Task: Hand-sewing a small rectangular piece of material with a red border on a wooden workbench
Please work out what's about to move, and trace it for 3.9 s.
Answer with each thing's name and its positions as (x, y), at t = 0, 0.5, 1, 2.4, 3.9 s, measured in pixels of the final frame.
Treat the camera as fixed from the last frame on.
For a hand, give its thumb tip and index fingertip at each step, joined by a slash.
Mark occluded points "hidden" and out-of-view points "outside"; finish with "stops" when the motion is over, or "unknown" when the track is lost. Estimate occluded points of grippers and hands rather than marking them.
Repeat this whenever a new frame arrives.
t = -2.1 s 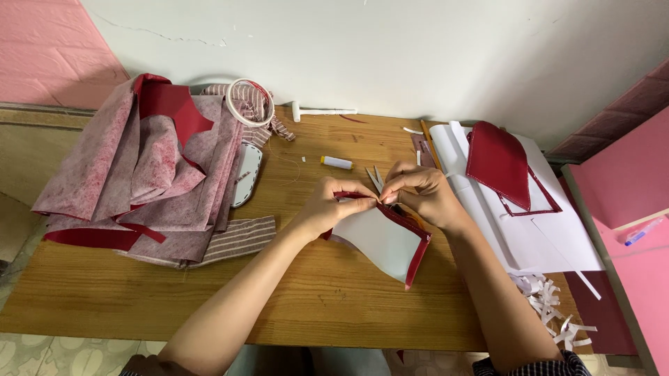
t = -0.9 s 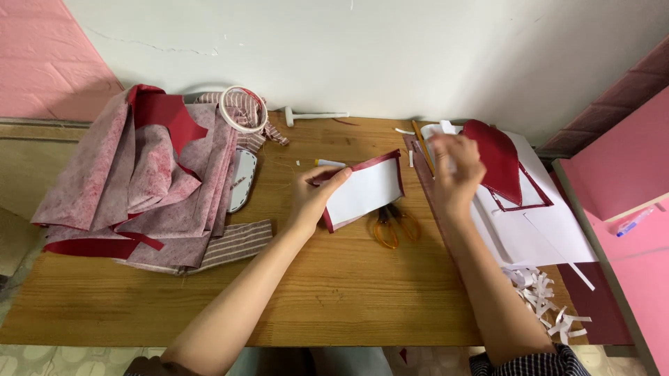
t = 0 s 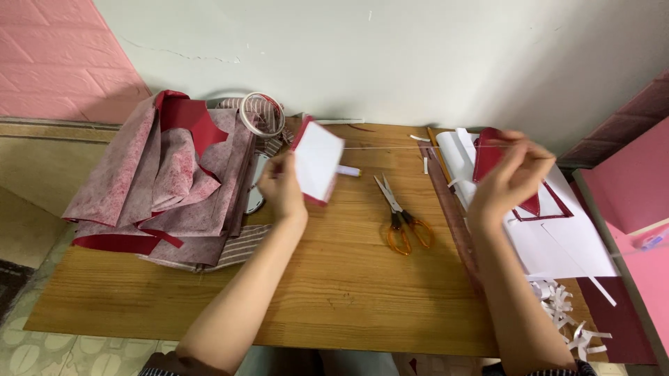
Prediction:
white rectangular piece with red border: (317, 161) (369, 194) (372, 194) (374, 185) (386, 210)
sewing needle with white thread: (510, 145) (382, 177) (374, 177) (429, 156) (452, 162)
left hand: (293, 155)/(292, 159) (365, 179)/(364, 172) (368, 180)/(366, 171) (356, 171)/(355, 166) (374, 189)/(374, 183)
right hand: (525, 147)/(517, 149) (391, 184)/(383, 174) (380, 187)/(377, 180) (461, 153)/(429, 148) (457, 148)/(451, 148)

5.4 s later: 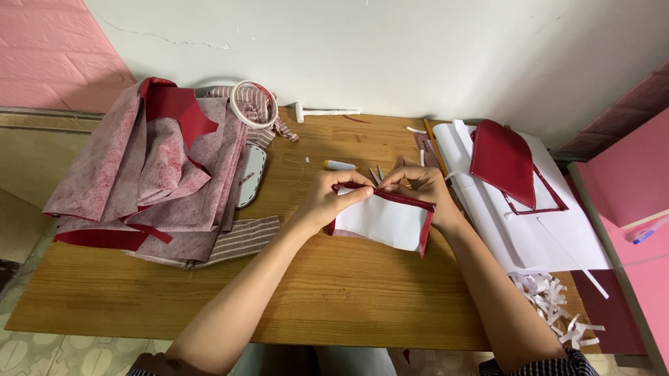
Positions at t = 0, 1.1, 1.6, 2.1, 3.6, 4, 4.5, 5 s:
white rectangular piece with red border: (382, 219) (391, 222) (381, 193) (390, 196) (344, 156) (360, 173) (371, 181) (373, 175)
sewing needle with white thread: (377, 188) (382, 185) (432, 137) (408, 157) hidden hidden (368, 172) (372, 171)
left hand: (372, 190)/(375, 185) (380, 192)/(378, 187) (372, 178)/(366, 172) (368, 168)/(373, 172) (319, 141)/(318, 141) (349, 162)/(341, 155) (368, 173)/(364, 167) (366, 175)/(371, 169)
right hand: (382, 189)/(380, 188) (384, 187)/(382, 186) (446, 137)/(436, 125) (409, 157)/(406, 155) (497, 148)/(484, 152) (474, 147)/(466, 145) (368, 182)/(372, 175) (373, 177)/(372, 174)

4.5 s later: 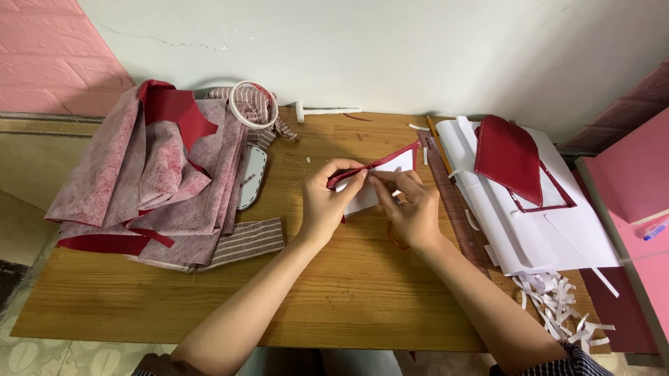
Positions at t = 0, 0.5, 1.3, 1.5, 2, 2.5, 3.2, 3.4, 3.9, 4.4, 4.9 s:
white rectangular piece with red border: (372, 182) (374, 175) (375, 169) (376, 173) (377, 180) (365, 165) (389, 212) (386, 196) (384, 200) (375, 198) (379, 214)
sewing needle with white thread: (369, 172) (373, 172) (371, 172) (371, 176) (376, 174) (446, 141) (411, 163) (426, 149) (474, 136) (552, 133) (382, 176)
left hand: (368, 173)/(365, 167) (366, 176)/(372, 170) (364, 172)/(366, 168) (361, 172)/(364, 170) (370, 177)/(373, 178) (335, 156)/(337, 152) (375, 183)/(373, 184) (367, 179)/(367, 178) (364, 183)/(363, 181) (360, 176)/(359, 170) (372, 187)/(372, 186)
right hand: (369, 183)/(372, 176) (374, 177)/(373, 174) (371, 178)/(369, 176) (369, 182)/(372, 191) (378, 181)/(380, 194) (473, 139)/(447, 125) (409, 161)/(406, 165) (432, 143)/(428, 150) (488, 125)/(485, 129) (558, 122)/(556, 129) (386, 179)/(385, 175)

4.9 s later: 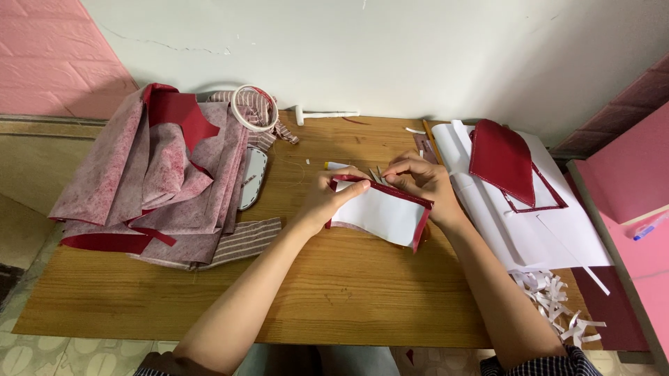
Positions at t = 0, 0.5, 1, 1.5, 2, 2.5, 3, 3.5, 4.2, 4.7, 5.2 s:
white rectangular piece with red border: (378, 213) (380, 215) (381, 225) (386, 216) (383, 216) (371, 204) (315, 154) (375, 176) (372, 178) (379, 180) (373, 188)
sewing needle with white thread: (382, 176) (379, 181) (377, 189) (376, 181) (388, 174) (372, 175) (510, 127) (377, 166) (370, 169) (376, 174) (378, 174)
left hand: (372, 186)/(372, 186) (372, 187)/(372, 186) (373, 193)/(375, 193) (376, 190)/(375, 185) (377, 188)/(374, 185) (375, 180)/(371, 175) (296, 147)/(295, 145) (363, 168)/(361, 160) (365, 173)/(364, 169) (375, 184)/(376, 187) (365, 178)/(366, 173)
right hand: (386, 179)/(384, 175) (384, 182)/(381, 183) (383, 185)/(381, 190) (379, 186)/(376, 182) (398, 173)/(392, 174) (377, 178)/(374, 176) (528, 131)/(524, 132) (377, 173)/(375, 166) (371, 178)/(371, 172) (380, 176)/(378, 178) (381, 177)/(381, 189)

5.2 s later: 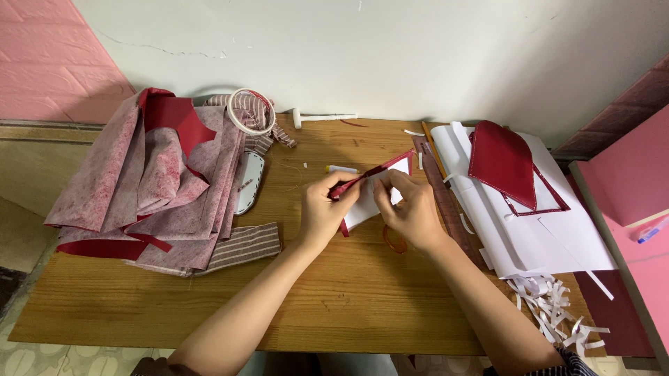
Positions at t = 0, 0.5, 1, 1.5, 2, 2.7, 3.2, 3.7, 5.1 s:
white rectangular piece with red border: (370, 194) (361, 177) (385, 222) (384, 222) (371, 199) (382, 221) (382, 223) (381, 241) (375, 195)
sewing needle with white thread: (374, 181) (428, 149) (377, 188) (376, 188) (568, 153) (382, 180) (378, 186) (380, 204) (420, 154)
left hand: (362, 185)/(362, 179) (340, 164)/(339, 162) (377, 194)/(373, 187) (375, 192)/(373, 186) (355, 176)/(353, 173) (370, 190)/(370, 185) (369, 192)/(371, 188) (374, 206)/(378, 202) (361, 176)/(357, 176)
right hand: (378, 183)/(378, 196) (468, 139)/(432, 141) (383, 178)/(381, 188) (384, 178)/(380, 188) (585, 149)/(578, 159) (385, 185)/(385, 180) (380, 188)/(381, 184) (381, 203)/(381, 203) (418, 150)/(412, 147)

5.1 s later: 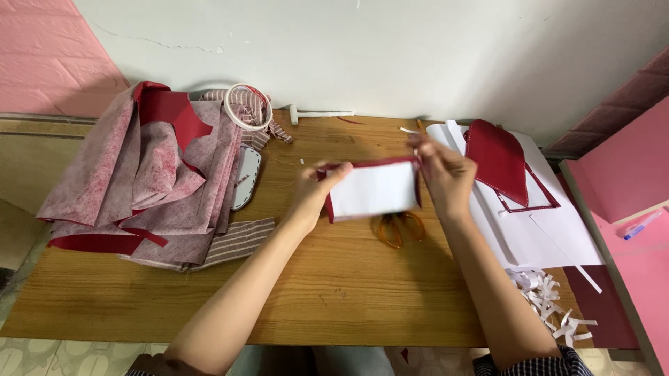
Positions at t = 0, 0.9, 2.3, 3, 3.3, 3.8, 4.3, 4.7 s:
white rectangular piece with red border: (372, 189) (362, 185) (369, 175) (377, 171) (365, 175) (366, 183) (365, 196) (384, 209)
sewing needle with white thread: (417, 149) (381, 170) (367, 173) (373, 176) stops
left hand: (359, 171)/(354, 171) (343, 169)/(344, 168) (361, 174)/(361, 166) (368, 184)/(374, 180) (355, 172)/(357, 167) (357, 177)/(360, 170) (358, 170)/(356, 169) (370, 179)/(367, 175)
right hand: (415, 145)/(410, 142) (383, 166)/(383, 171) (365, 182)/(369, 180) (376, 177)/(373, 180) (370, 182)/(368, 191) (390, 168)/(377, 168) (398, 166)/(385, 164) (379, 177)/(373, 178)

